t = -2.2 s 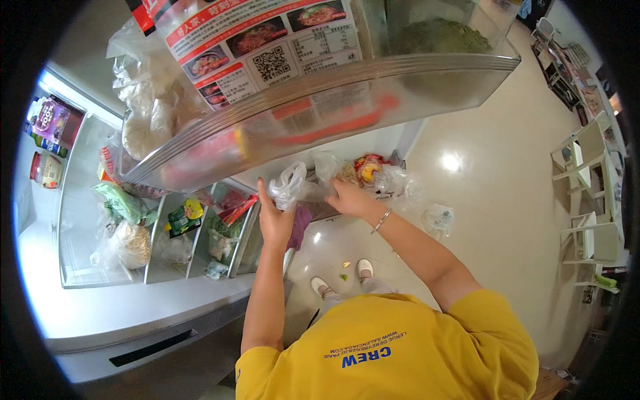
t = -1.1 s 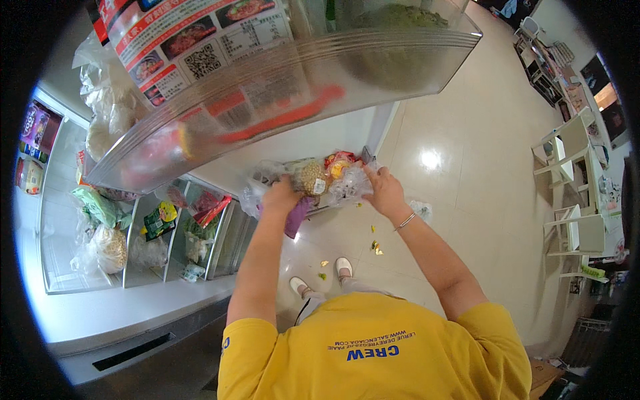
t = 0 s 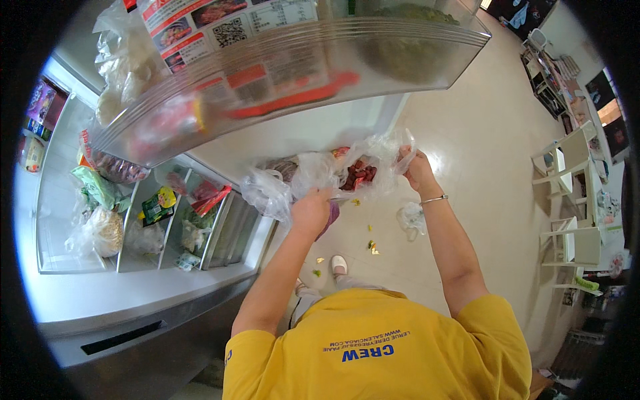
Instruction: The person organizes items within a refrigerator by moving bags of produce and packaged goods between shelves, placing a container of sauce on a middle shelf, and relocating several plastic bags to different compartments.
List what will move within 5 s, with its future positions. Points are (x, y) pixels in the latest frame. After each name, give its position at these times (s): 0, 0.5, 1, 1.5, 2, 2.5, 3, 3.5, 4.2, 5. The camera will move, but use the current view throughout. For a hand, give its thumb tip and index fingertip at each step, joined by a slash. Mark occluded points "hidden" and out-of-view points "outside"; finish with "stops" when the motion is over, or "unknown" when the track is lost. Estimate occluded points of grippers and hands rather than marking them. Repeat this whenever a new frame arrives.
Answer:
purple cloth: (329, 216) (273, 207) (272, 236) (262, 234) (289, 216) (275, 219) (267, 218) (272, 217) (261, 191) (242, 225)
clear bag of red dates: (358, 173) (308, 162) (298, 179) (305, 171) (319, 169) (299, 181) (284, 184) (278, 186) (291, 177) (271, 210)
plastic-wrapped orange: (343, 164) (343, 164) (343, 164) (343, 164) (343, 164) (343, 164) (342, 168) (392, 157) (374, 184) (302, 169)
left hand: (324, 200)/(329, 194) (260, 186)/(266, 171) (258, 215)/(261, 200) (248, 213)/(251, 199) (281, 196)/(277, 166) (265, 198)/(266, 191) (250, 206)/(252, 190) (260, 199)/(259, 188) (240, 160)/(236, 157) (229, 196)/(225, 192)
right hand: (404, 146)/(401, 150) (376, 149)/(372, 154) (328, 179)/(326, 174) (297, 187)/(299, 180) (342, 163)/(340, 158) (360, 177)/(362, 171) (341, 158)/(352, 156) (409, 152)/(405, 150) (382, 160)/(371, 167) (301, 228)/(298, 184)

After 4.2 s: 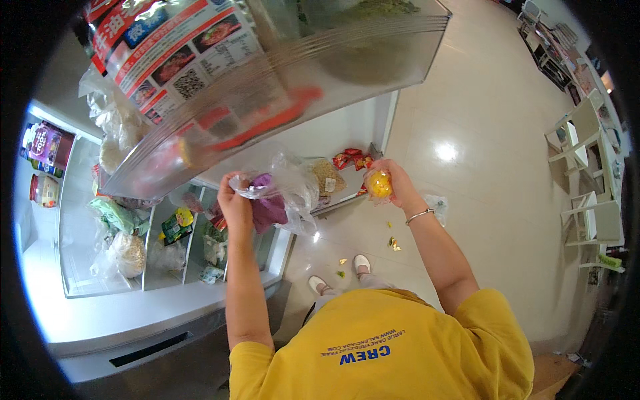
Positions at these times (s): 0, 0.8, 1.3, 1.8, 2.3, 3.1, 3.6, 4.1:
purple cloth: (267, 205) (247, 242) (280, 231) (350, 245) (310, 233) (295, 256) (295, 256) (261, 273)
clear bag of red dates: (288, 192) (269, 228) (353, 174) (360, 195) (347, 198) (285, 221) (298, 218) (260, 235)
plastic-wrapped orange: (379, 184) (306, 178) (306, 178) (306, 178) (306, 178) (307, 173) (282, 212) (235, 246)
left hand: (243, 178)/(239, 176) (232, 216)/(229, 213) (278, 199)/(262, 174) (351, 204)/(353, 190) (355, 236)/(352, 209) (280, 232)/(262, 209) (279, 227)/(280, 215) (234, 249)/(231, 236)
right hand: (384, 159)/(374, 167) (310, 236)/(301, 194) (373, 155)/(361, 147) (365, 150)/(355, 155) (351, 196)/(354, 196) (306, 180)/(315, 162) (290, 223)/(290, 198) (284, 207)/(284, 171)

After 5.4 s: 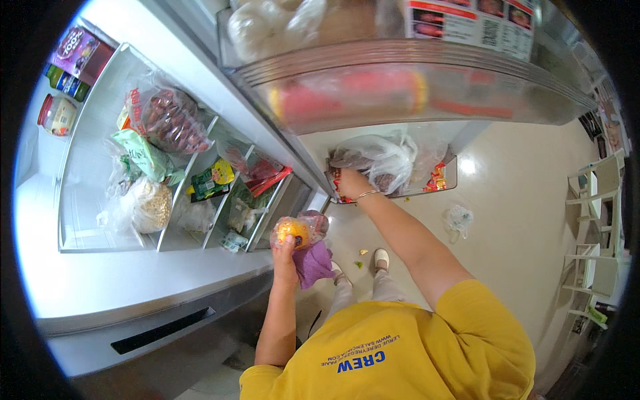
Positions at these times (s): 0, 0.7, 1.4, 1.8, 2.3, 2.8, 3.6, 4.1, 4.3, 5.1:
purple cloth: (314, 264) (309, 271) (309, 276) (318, 274) (334, 265) (321, 264) (321, 273) (323, 274) (320, 281) (311, 282)
clear bag of red dates: (313, 224) (307, 236) (307, 238) (319, 237) (340, 228) (326, 225) (326, 236) (327, 237) (321, 243) (309, 249)
plastic-wrapped orange: (291, 234) (285, 241) (288, 247) (304, 244) (324, 235) (307, 236) (304, 246) (308, 248) (298, 259) (284, 261)
white plastic bag of dark beans: (380, 160) (380, 160) (380, 160) (380, 160) (380, 160) (380, 160) (380, 160) (365, 182) (365, 181) (358, 169)
small red sachets: (337, 180) (339, 184) (337, 195) (338, 197) (448, 185) (436, 196) hidden hidden hidden hidden
left hand: (290, 236)/(288, 220) (286, 245)/(282, 230) (287, 251)/(282, 236) (298, 246)/(296, 230) (318, 236)/(317, 220) (298, 233)/(300, 217) (295, 244)/(299, 229) (304, 246)/(305, 228) (297, 255)/(295, 237) (288, 257)/(291, 243)
right hand: (344, 177)/(344, 173) (345, 193)/(347, 188) (338, 203)/(346, 202) (336, 203)/(337, 195) (440, 187)/(445, 181) (436, 203)/(440, 204) (419, 205)/(416, 196) (388, 191)/(368, 163) (398, 183)/(387, 161) (366, 159)/(366, 153)

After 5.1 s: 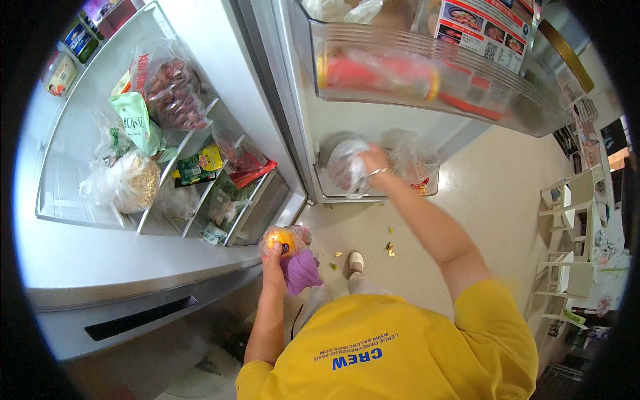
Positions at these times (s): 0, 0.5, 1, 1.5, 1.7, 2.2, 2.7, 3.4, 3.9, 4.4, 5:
purple cloth: (300, 271) (306, 271) (324, 266) (301, 280) (300, 280) (316, 265) (320, 270) (306, 279) (304, 279) (307, 273) (319, 268)
clear bag of red dates: (299, 237) (309, 232) (327, 223) (302, 236) (302, 244) (322, 231) (321, 235) (303, 240) (303, 242) (310, 236) (323, 230)
plastic-wrapped orange: (280, 242) (289, 240) (314, 234) (281, 252) (283, 252) (302, 232) (304, 239) (284, 250) (283, 251) (291, 241) (303, 237)
white plastic bag of dark beans: (348, 164) (341, 166) (375, 168) (388, 165) (388, 165) (388, 165) (371, 166) (346, 160) (340, 168) (339, 167) (348, 166)
small red sachet: hidden hidden (344, 159) (387, 167) (403, 171) (437, 179) hidden hidden hidden hidden hidden
left hand: (278, 244)/(280, 231) (290, 243)/(289, 228) (312, 241)/(308, 223) (280, 256)/(277, 240) (280, 257)/(273, 238) (300, 238)/(299, 223) (304, 244)/(302, 228) (282, 256)/(281, 238) (283, 255)/(280, 238) (289, 246)/(285, 230) (302, 242)/(299, 226)
right hand: (355, 157)/(355, 151) (357, 161)/(352, 153) (400, 176)/(396, 168) (327, 163)/(328, 159) (325, 170)/(325, 167) (431, 184)/(434, 176) (395, 184)/(387, 159) (363, 148)/(362, 142) (355, 168)/(360, 153) (338, 186)/(344, 169) (406, 170)/(406, 157)

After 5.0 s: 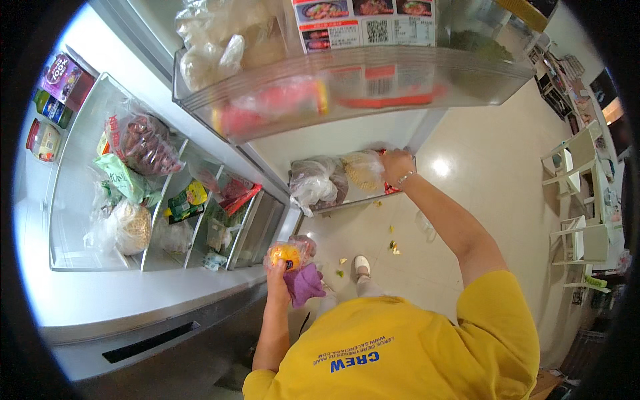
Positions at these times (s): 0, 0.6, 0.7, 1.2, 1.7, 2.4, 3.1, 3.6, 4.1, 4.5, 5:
purple cloth: (304, 283) (300, 289) (300, 288) (301, 288) (297, 290) (347, 247) (356, 195) (369, 206) (336, 237) (323, 210) (352, 231)
clear bag of red dates: (302, 247) (298, 251) (299, 251) (299, 251) (309, 239) (358, 196) (380, 148) (379, 153) stops
plastic-wrapped orange: (284, 256) (278, 262) (278, 262) (279, 261) (271, 259) (339, 207) (354, 161) (383, 176) (373, 182) stops
clear bag of pale grains: (364, 170) (350, 173) (353, 175) (353, 170) (353, 170) (353, 170) (353, 170) (353, 170) (353, 170) (344, 171) (348, 175)
left hand: (282, 262)/(280, 246) (275, 268)/(274, 252) (274, 266)/(274, 251) (276, 267)/(273, 251) (253, 267)/(267, 245) (328, 217)/(334, 193) (357, 153)/(358, 154) (388, 186)/(371, 169) (344, 214)/(335, 193) (362, 194)/(355, 185) (364, 214)/(355, 195)
right hand: (382, 171)/(380, 158) (336, 178)/(348, 163) (331, 185)/(342, 170) (378, 173)/(375, 162) (375, 174)/(378, 159) (364, 207)/(350, 189) (391, 147)/(389, 135) (400, 155)/(397, 146) (380, 183)/(376, 175) (372, 180)/(368, 177) (380, 187)/(377, 180)

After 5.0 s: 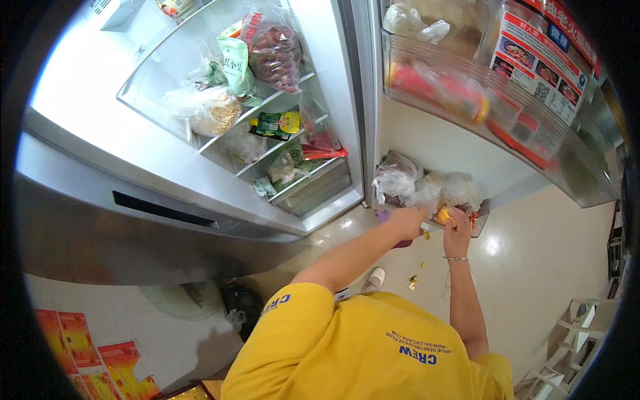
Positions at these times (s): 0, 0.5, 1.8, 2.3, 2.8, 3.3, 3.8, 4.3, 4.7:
purple cloth: (401, 241) (380, 224) (276, 201) (306, 195) (340, 228) (428, 248) (442, 241) (441, 254) (444, 259)
small clear spice packet: hidden hidden (304, 175) (301, 181) (342, 201) (450, 216) (469, 220) hidden hidden
small clear spice packet: hidden hidden hidden hidden (365, 197) (475, 229) (498, 255) (483, 202) (480, 194)
left hand: (421, 234)/(424, 213) (400, 208)/(395, 188) (299, 185)/(289, 171) (298, 183)/(298, 178) (348, 203)/(353, 190) (445, 228)/(452, 206) (459, 229)/(463, 214) (456, 246)/(467, 224) (457, 252)/(464, 234)
right hand: (449, 222)/(450, 214) (442, 226)/(447, 215) (375, 227)/(374, 222) (347, 218)/(347, 211) (365, 208)/(371, 191) (479, 238)/(481, 233) (505, 249)/(505, 248) (486, 214)/(488, 207) (476, 206)/(477, 198)

